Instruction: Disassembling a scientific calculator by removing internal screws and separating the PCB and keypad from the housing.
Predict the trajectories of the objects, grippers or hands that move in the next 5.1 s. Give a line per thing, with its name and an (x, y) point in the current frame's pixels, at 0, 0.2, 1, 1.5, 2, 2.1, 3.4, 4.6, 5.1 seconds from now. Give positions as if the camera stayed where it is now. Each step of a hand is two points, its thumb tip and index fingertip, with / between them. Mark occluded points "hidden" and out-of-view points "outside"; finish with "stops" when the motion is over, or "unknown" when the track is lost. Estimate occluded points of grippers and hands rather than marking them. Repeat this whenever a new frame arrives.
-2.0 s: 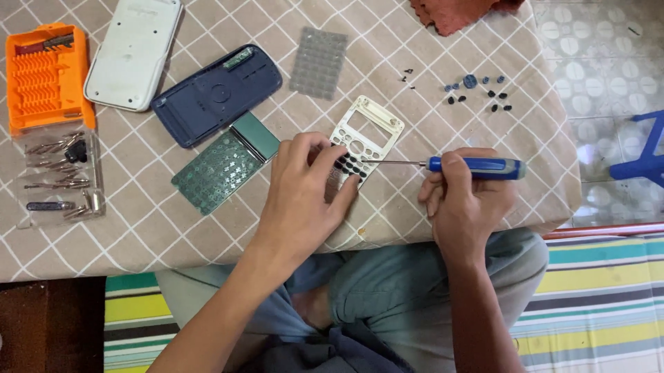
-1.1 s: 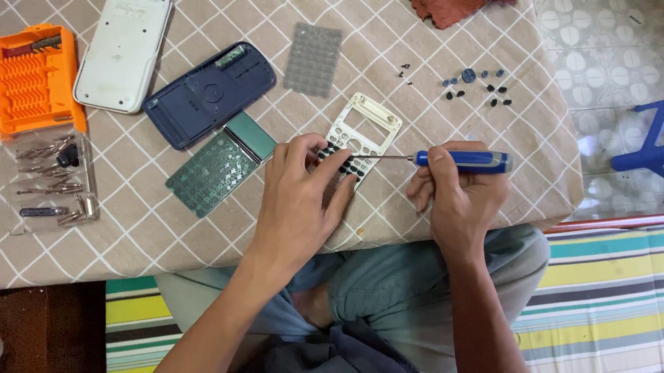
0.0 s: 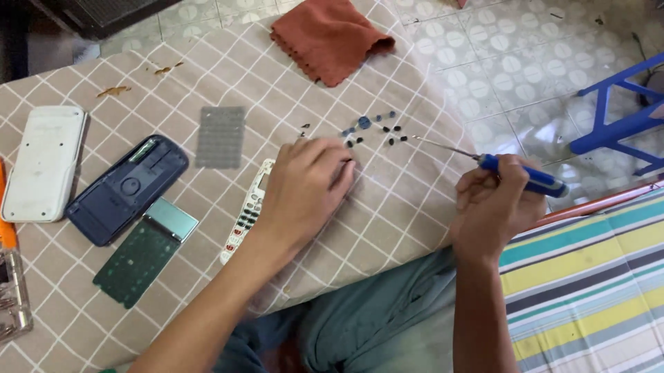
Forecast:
blue-handled screwdriver: (500, 166) (496, 164) (492, 166) (417, 197) (325, 214) (320, 216) (314, 219) (457, 183) (468, 193)
white calculator front housing with keys: (252, 207) (252, 207) (252, 207) (267, 216) (260, 217) (260, 215) (260, 214) (272, 214) (251, 208)
left hand: (352, 163)/(351, 160) (379, 147)/(374, 144) (384, 151)/(374, 137) (280, 274)/(235, 214) (261, 266)/(234, 223) (259, 263)/(235, 223) (243, 241)/(238, 220) (263, 215)/(253, 214) (364, 160)/(363, 159)
right hand: (512, 159)/(507, 169) (513, 156)/(505, 162) (509, 157)/(495, 157) (425, 187)/(417, 191) (323, 206)/(325, 206) (318, 208)/(323, 206) (310, 212)/(312, 212) (475, 171)/(466, 180) (486, 184)/(480, 188)

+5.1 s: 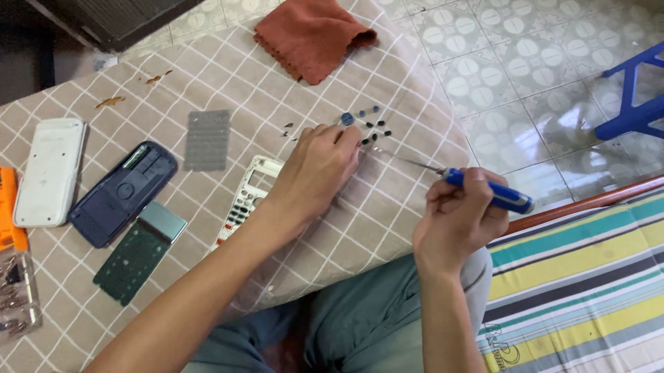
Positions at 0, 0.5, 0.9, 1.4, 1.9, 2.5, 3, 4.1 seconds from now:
blue-handled screwdriver: (462, 179) (463, 182) (461, 183) (460, 183) (457, 184) (442, 183) (300, 203) (283, 202)
left hand: (355, 151)/(353, 149) (359, 145)/(362, 137) (356, 146)/(355, 141) (361, 154)/(359, 139) (365, 146)/(358, 144) (252, 260)/(218, 212) (242, 262)/(207, 223) (240, 259)/(212, 215)
right hand: (480, 170)/(474, 174) (484, 174)/(480, 175) (481, 175)/(474, 176) (479, 175)/(475, 176) (477, 177)/(470, 178) (456, 179)/(451, 182) (302, 196)/(302, 195) (280, 195)/(282, 193)

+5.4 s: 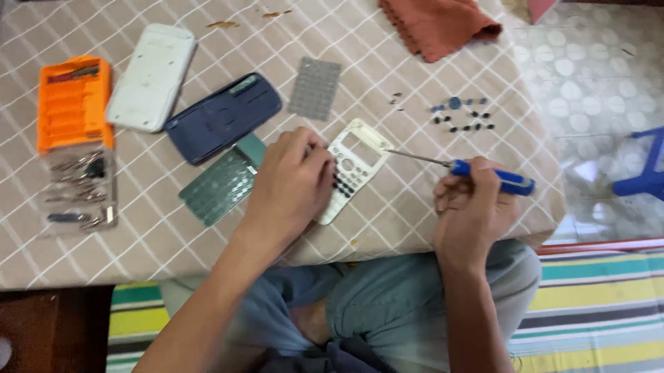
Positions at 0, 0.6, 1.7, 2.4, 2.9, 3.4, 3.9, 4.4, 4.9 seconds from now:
blue-handled screwdriver: (467, 170) (572, 172) (578, 177) (573, 178) (573, 177) (573, 178) (572, 180) (574, 183) (408, 175)
left hand: (334, 163)/(328, 164) (462, 139)/(452, 142) (462, 147)/(470, 137) (460, 146)/(460, 136) (456, 145)/(462, 133) (455, 142)/(457, 132) (463, 135)/(454, 135) (426, 166)/(418, 151) (346, 210)/(319, 165)
right hand: (488, 160)/(476, 169) (597, 164)/(580, 172) (604, 173)/(583, 172) (599, 172)/(581, 171) (599, 173)/(578, 171) (599, 174)/(579, 172) (597, 174)/(577, 172) (596, 176)/(583, 179) (412, 169)/(412, 167)

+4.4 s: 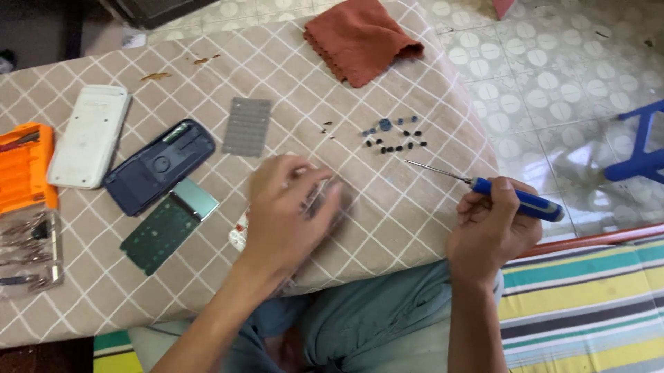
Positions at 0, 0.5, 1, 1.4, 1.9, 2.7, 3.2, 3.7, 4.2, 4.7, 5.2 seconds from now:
blue-handled screwdriver: (490, 188) (323, 200) (312, 199) (309, 198) (312, 200) (494, 186) (484, 193) stops
white calculator front housing with keys: (272, 207) (262, 207) (257, 204) (255, 202) (264, 207) (280, 208) stops
small black calculator key: hidden hidden (242, 196) (241, 194) (247, 199) hidden hidden hidden (374, 157) hidden hidden
left hand: (338, 190)/(328, 176) (271, 241)/(239, 200) (256, 231)/(239, 198) (255, 227)/(240, 195) (253, 205)/(250, 201) (266, 189)/(259, 190) (373, 164)/(374, 166) (384, 162)/(376, 157) (373, 159)/(372, 157) (375, 163)/(382, 156) (376, 162)/(376, 157)
right hand: (507, 179)/(497, 183) (324, 194)/(327, 192) (312, 192)/(317, 192) (307, 190)/(313, 190) (310, 190)/(310, 193) (516, 174)/(505, 186) (502, 183)/(493, 188) (504, 187)/(489, 188) stops

